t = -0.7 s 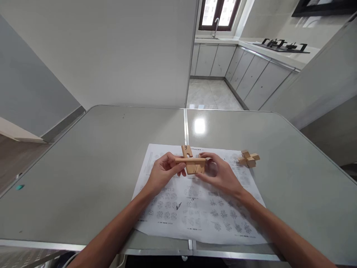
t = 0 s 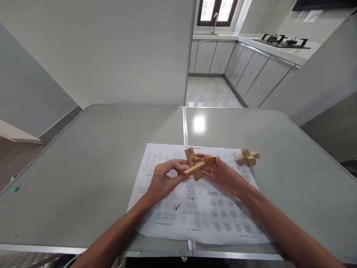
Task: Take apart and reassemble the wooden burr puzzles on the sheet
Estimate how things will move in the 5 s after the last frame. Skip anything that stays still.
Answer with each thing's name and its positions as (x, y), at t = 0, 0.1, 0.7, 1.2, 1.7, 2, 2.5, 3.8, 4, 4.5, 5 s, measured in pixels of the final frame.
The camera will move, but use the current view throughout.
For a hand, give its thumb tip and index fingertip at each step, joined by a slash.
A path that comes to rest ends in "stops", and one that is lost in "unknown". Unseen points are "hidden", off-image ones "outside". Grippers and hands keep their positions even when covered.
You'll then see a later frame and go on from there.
three-piece flat wooden burr puzzle: (196, 165) (197, 166) (189, 159) (196, 168) (199, 173) (196, 179) (196, 180) (219, 151) (225, 151) (231, 153) (231, 153)
left hand: (190, 175)/(185, 176) (190, 175)/(186, 176) (177, 155)/(178, 162) (187, 163)/(187, 168) (191, 171)/(198, 168) (193, 186)/(198, 168) (190, 197)/(200, 165) (182, 165)/(186, 150) (182, 166)/(187, 152) (182, 166)/(188, 155) (181, 165)/(188, 160)
right hand: (214, 157)/(196, 156) (212, 159)/(195, 157) (202, 178)/(207, 149) (194, 186)/(205, 156) (193, 189)/(204, 164) (191, 196)/(201, 171) (192, 194)/(200, 177) (214, 157)/(216, 145) (220, 155)/(220, 146) (216, 154)/(218, 148) (202, 178)/(197, 182)

